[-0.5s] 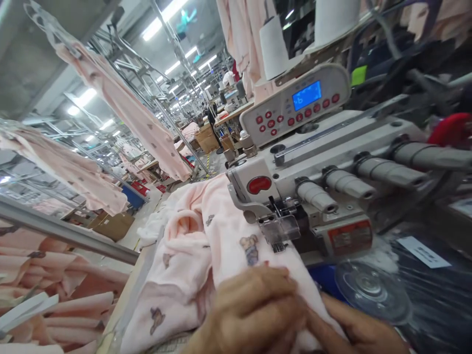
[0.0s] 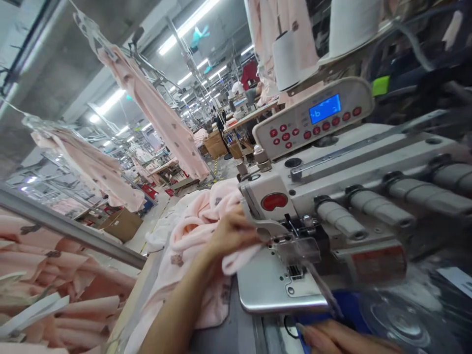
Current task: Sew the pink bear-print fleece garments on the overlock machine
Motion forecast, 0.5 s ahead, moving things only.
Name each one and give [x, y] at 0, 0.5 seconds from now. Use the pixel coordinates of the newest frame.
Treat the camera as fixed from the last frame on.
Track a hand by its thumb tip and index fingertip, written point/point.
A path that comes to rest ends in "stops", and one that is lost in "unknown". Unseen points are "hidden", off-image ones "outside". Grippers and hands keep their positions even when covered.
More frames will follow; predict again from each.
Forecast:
pink bear-print fleece garment: [203, 246] [194, 287]
left hand: [274, 232]/[270, 235] outside/[261, 303]

